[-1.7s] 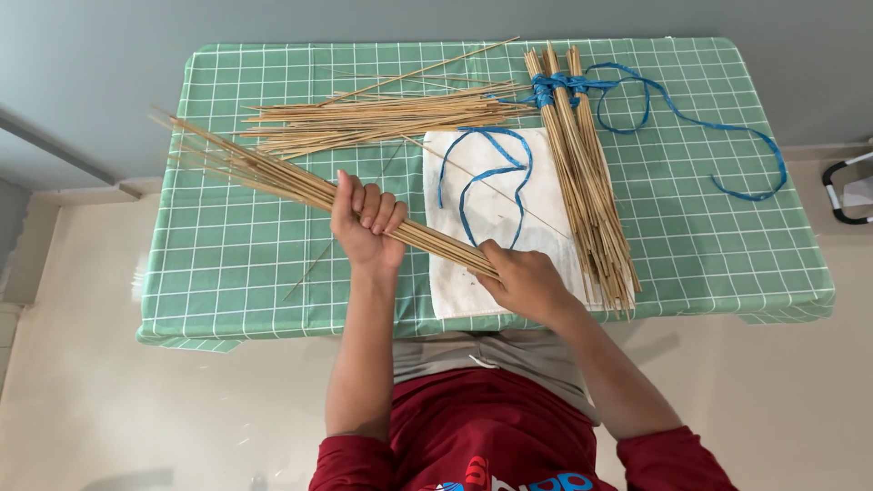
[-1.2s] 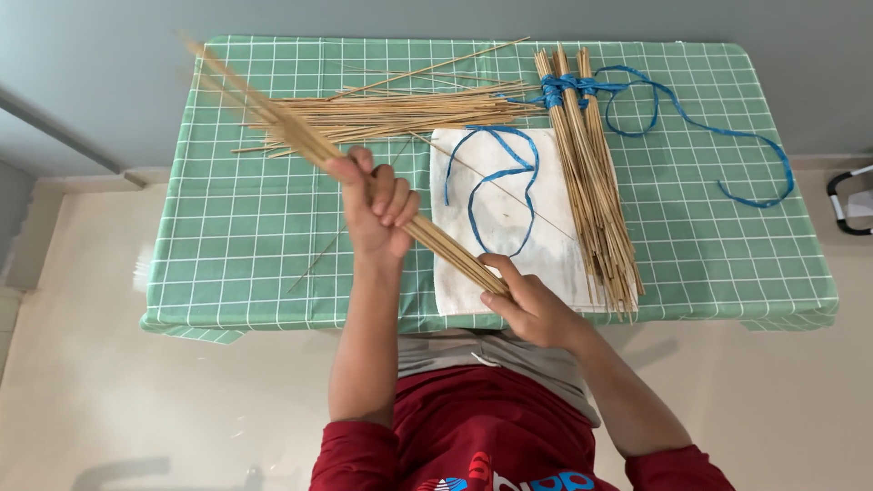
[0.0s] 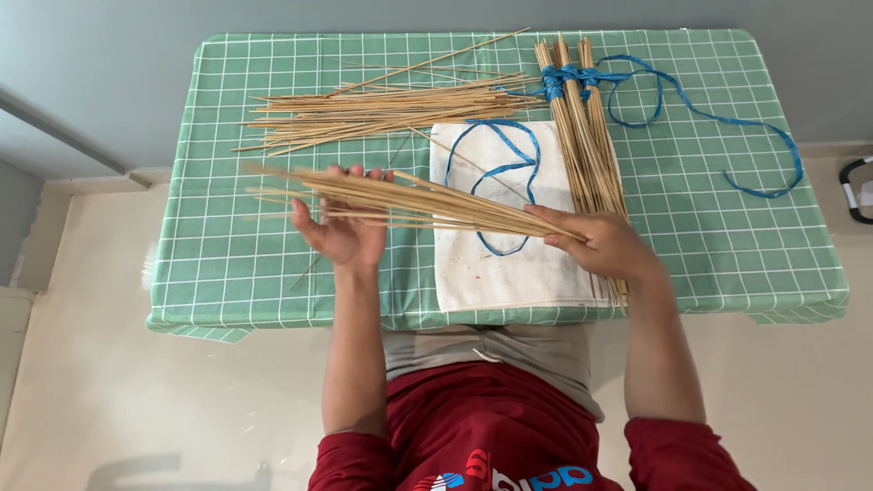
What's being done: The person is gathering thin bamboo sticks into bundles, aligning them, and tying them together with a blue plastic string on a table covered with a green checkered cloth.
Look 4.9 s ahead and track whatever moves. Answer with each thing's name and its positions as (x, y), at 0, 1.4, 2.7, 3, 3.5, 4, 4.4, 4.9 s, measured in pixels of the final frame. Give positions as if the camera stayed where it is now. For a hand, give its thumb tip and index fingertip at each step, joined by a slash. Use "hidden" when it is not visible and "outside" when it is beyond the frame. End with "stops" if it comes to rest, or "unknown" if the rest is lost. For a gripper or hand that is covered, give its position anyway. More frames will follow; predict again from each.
untied bundle of bamboo sticks: (416, 205) (401, 138) (334, 214) (335, 221) (347, 225) stops
single bamboo stick: hidden hidden hidden hidden hidden (564, 96) (690, 24) (714, 57)
blue plastic string: (506, 168) (506, 168) (489, 160) (502, 176) stops
left hand: (289, 206)/(336, 173) (431, 176)/(372, 164) (312, 188)/(348, 216) (312, 193)/(348, 220) (330, 190)/(358, 219) (327, 196)/(357, 224) (333, 197)/(364, 225) (332, 197)/(363, 228)
right hand: (549, 242)/(534, 215) (501, 246)/(504, 222) (478, 119)/(474, 114) (484, 115)/(483, 113) (495, 95)/(491, 95) (640, 96)/(640, 97) (720, 112)/(715, 104) (702, 159)/(697, 153)

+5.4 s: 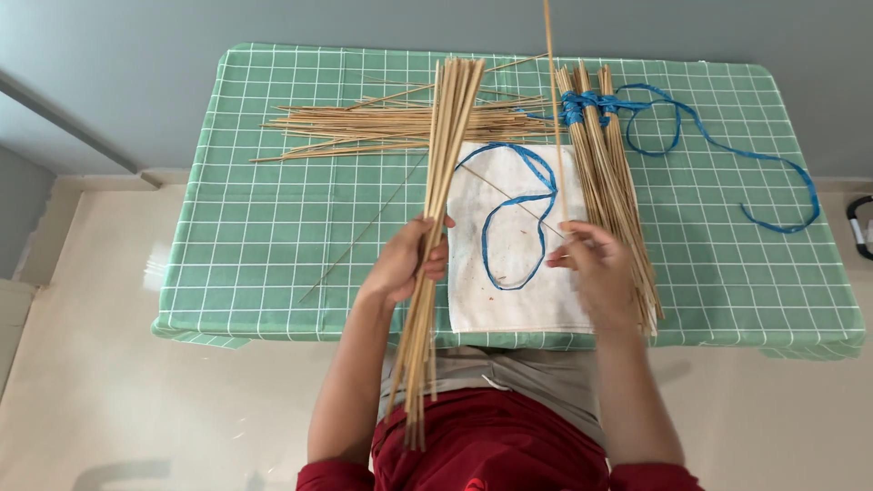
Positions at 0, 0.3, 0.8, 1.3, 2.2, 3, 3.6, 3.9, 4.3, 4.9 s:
untied bundle of bamboo sticks: (431, 243) (443, 242) (456, 247) (457, 218) (454, 206) (506, 230) (478, 211) (464, 227) (454, 219) (378, 200)
single bamboo stick: (555, 116) (546, 149) (481, 181) (466, 218) hidden hidden hidden hidden hidden hidden
left hand: (432, 219)/(452, 225) (449, 208)/(461, 216) (482, 194)/(496, 209) (470, 159)/(477, 182) (446, 128)/(472, 147) (423, 243)/(462, 216) (497, 240)/(475, 179) (507, 222)/(521, 202) (475, 205)/(487, 205) (396, 182)/(406, 179)
right hand: (567, 243)/(563, 227) (517, 252)/(515, 241) (477, 278)/(476, 264) (464, 323)/(462, 310) (503, 265)/(505, 271) (630, 129)/(626, 148) (613, 187)/(605, 208) (575, 191)/(563, 214) (537, 189)/(542, 203) (569, 215)/(573, 206)

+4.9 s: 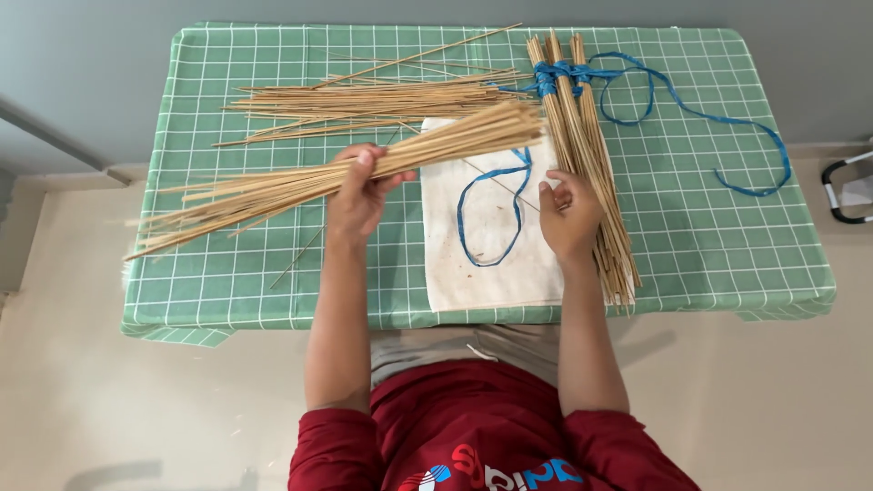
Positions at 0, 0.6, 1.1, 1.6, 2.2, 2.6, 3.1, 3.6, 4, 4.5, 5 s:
untied bundle of bamboo sticks: (348, 175) (323, 210) (353, 211) (377, 202) (411, 208) (411, 215) (407, 221) (386, 213) (359, 207) (306, 219) (384, 213)
blue plastic string: (494, 173) (503, 168) (468, 161) (462, 169) (487, 175) (493, 183) (496, 181) (488, 178) (479, 180) (507, 168) (486, 181)
left hand: (366, 155)/(376, 152) (329, 196)/(341, 194) (407, 186)/(414, 185) (434, 178)/(455, 181) (463, 187)/(470, 191) (475, 200)/(477, 205) (493, 208)/(492, 205) (475, 196)/(480, 215) (395, 181)/(412, 205) (332, 185)/(356, 204) (406, 191)/(424, 213)
right hand: (545, 184)/(549, 173) (429, 137)/(427, 157) (478, 145)/(474, 134) (510, 217)/(517, 205) (500, 229)/(505, 213) (531, 205)/(526, 197) (517, 200)/(515, 203) (523, 212)/(521, 197) (551, 218)/(551, 199) (549, 158)/(546, 144) (546, 154)/(565, 130)

